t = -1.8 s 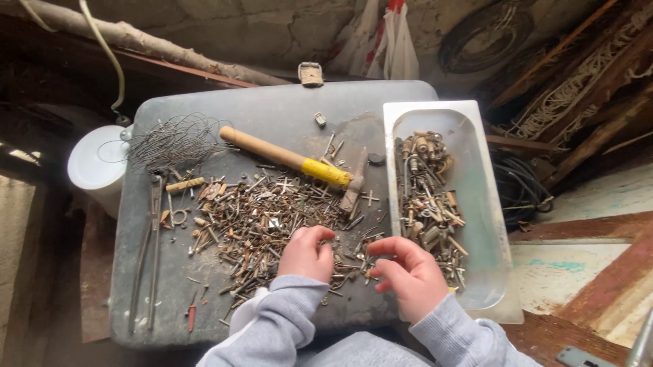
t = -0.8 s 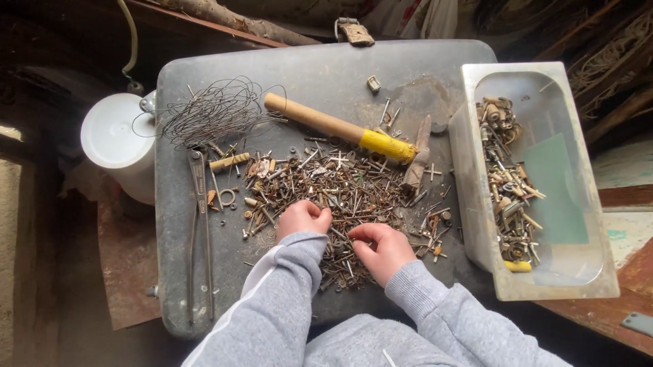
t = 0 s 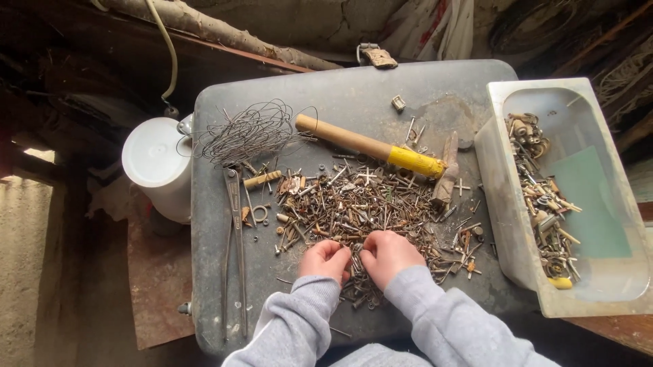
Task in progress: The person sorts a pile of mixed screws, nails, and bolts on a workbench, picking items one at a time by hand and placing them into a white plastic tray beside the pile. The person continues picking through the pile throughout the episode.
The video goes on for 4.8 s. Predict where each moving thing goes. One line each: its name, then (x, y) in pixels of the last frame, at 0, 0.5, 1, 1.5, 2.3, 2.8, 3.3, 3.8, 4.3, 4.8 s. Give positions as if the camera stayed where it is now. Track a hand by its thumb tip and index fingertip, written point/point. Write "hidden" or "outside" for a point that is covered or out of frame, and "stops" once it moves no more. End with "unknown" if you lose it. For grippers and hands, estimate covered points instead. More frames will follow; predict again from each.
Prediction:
shiny square metal clip: hidden (364, 243) (364, 231) (363, 220) stops
small rusty bolt: hidden (354, 241) (348, 243) (338, 246) (370, 248) (373, 254) (370, 252) (371, 251) (380, 245) (469, 235)
left hand: (348, 250)/(350, 252) (363, 247)/(369, 244) (347, 247)/(351, 252) (338, 250)/(344, 255) (365, 250)/(367, 250) (370, 249)/(370, 246) (371, 254)/(373, 251) (370, 259)/(369, 255) (384, 249)/(380, 245) (471, 244)/(472, 242)
right hand: (364, 253)/(365, 254) (368, 252)/(363, 245) (361, 248)/(359, 241) (361, 245)/(369, 248) (376, 252)/(379, 244) (374, 262)/(377, 254) (373, 269)/(371, 251) (388, 260)/(378, 249) (385, 255)/(384, 240) (481, 257)/(475, 239)

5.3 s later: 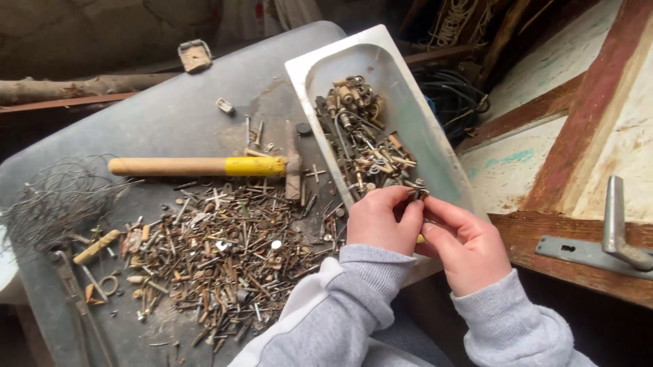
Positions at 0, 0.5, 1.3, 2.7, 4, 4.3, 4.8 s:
short metal sleeve: hidden hidden hidden hidden (358, 243) (407, 219) hidden
left hand: (417, 202)/(418, 208) (409, 210)/(408, 213) (421, 200)/(412, 210) (299, 264)/(297, 250) (346, 248)/(353, 246) (397, 225)/(401, 222) (410, 201)/(411, 191)
right hand: (425, 225)/(422, 196) (432, 197)/(416, 196) (427, 181)/(419, 176) (317, 260)/(318, 258) (375, 249)/(374, 241) (415, 238)/(410, 225) (449, 217)/(443, 196)

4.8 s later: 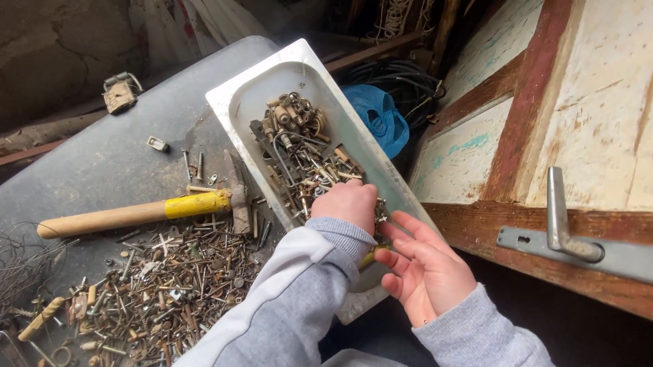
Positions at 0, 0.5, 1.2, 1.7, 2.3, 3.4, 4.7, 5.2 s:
small dark nut: hidden hidden hidden hidden hidden hidden (344, 213) (349, 200)
left hand: (365, 222)/(365, 210) (372, 212)/(369, 216) (384, 208)/(379, 213) (289, 200)/(305, 187) (233, 275)/(214, 252) (231, 258)/(244, 250) (338, 223)/(341, 220) (346, 212)/(344, 213)
right hand: (398, 241)/(394, 214) (394, 228)/(385, 206) (400, 225)/(390, 204) (359, 250)/(348, 240) (264, 305)/(259, 282) (248, 275)/(247, 272) (348, 234)/(345, 212) (364, 217)/(355, 198)

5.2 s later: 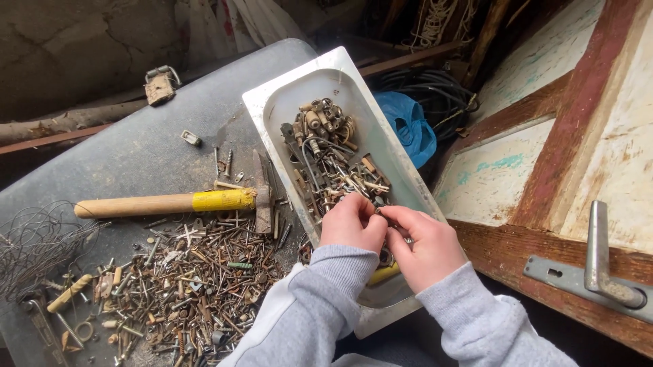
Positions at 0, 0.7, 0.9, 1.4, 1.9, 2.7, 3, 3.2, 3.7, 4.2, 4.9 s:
small silver nut: hidden hidden hidden hidden hidden hidden hidden hidden (263, 326) (311, 271) (301, 289)
small thin screw: hidden hidden hidden hidden hidden hidden (247, 322) (243, 336) (316, 323) (353, 275) hidden
left hand: (372, 223)/(370, 224) (380, 224)/(374, 220) (378, 224)/(373, 211) (345, 289)/(348, 278) (235, 349)/(246, 338) (226, 335)/(231, 322) (220, 333)/(226, 318) (221, 331)/(225, 311) (276, 326)/(273, 290) (322, 281)/(315, 239) (307, 293)/(312, 264)
right hand: (390, 231)/(382, 209) (390, 232)/(384, 213) (386, 226)/(383, 204) (371, 290)/(359, 269) (305, 339)/(296, 324) (247, 339)/(254, 333) (248, 328)/(250, 323) (244, 339)/(246, 332) (320, 324)/(318, 320) (362, 274)/(363, 278) (349, 273)/(351, 275)

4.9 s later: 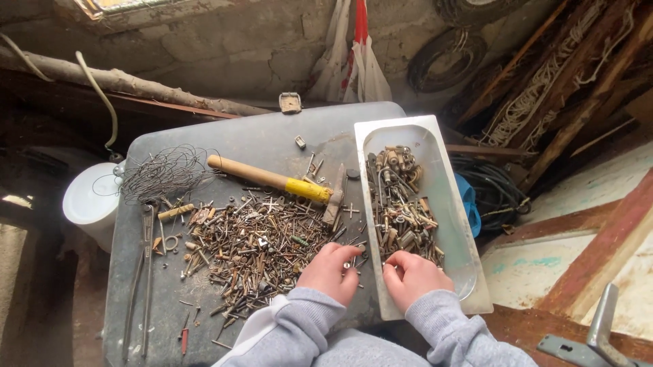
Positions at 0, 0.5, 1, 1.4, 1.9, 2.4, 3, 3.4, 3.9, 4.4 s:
flat metal piece: hidden hidden hidden hidden hidden hidden (305, 215) (382, 211) (392, 224) (418, 226)
left hand: (352, 268)/(361, 252) (292, 279)/(303, 271) (232, 276)/(244, 272) (255, 243)/(262, 234) (264, 240)/(267, 237) (271, 240)/(271, 242) (275, 241)/(275, 242) (271, 245)/(270, 244) (307, 232)/(307, 232) (413, 240)/(407, 240)
right hand: (388, 267)/(387, 273) (395, 269)/(391, 272) (357, 255)/(354, 248) (273, 232)/(276, 220) (278, 208)/(283, 196) (279, 207)/(282, 205) (292, 219)/(296, 214) (385, 214)/(392, 209) (394, 228)/(402, 221) (419, 232)/(419, 219)

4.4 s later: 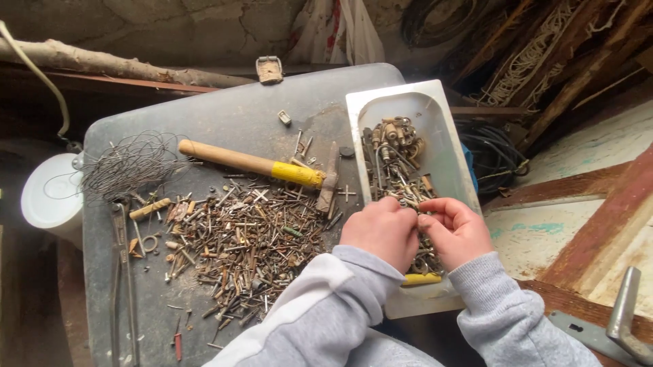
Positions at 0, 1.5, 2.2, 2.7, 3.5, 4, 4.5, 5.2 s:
flat metal piece: (419, 212) (381, 207) stops
long dark bolt: hidden hidden hidden hidden (267, 245) (263, 241) (309, 228) (389, 227)
left hand: (414, 231)/(408, 230) (272, 258)/(269, 235) (242, 231)/(249, 225) (245, 235)/(253, 227) (266, 246)/(263, 234) (256, 241)/(262, 232) (304, 234)/(310, 230) (380, 238)/(396, 233)
right hand: (420, 219)/(419, 203) (321, 265)/(316, 258) (284, 241)/(286, 233) (288, 242)/(291, 237) (266, 244)/(272, 237) (266, 241)/(267, 236) (313, 233)/(314, 230) (395, 228)/(392, 219)

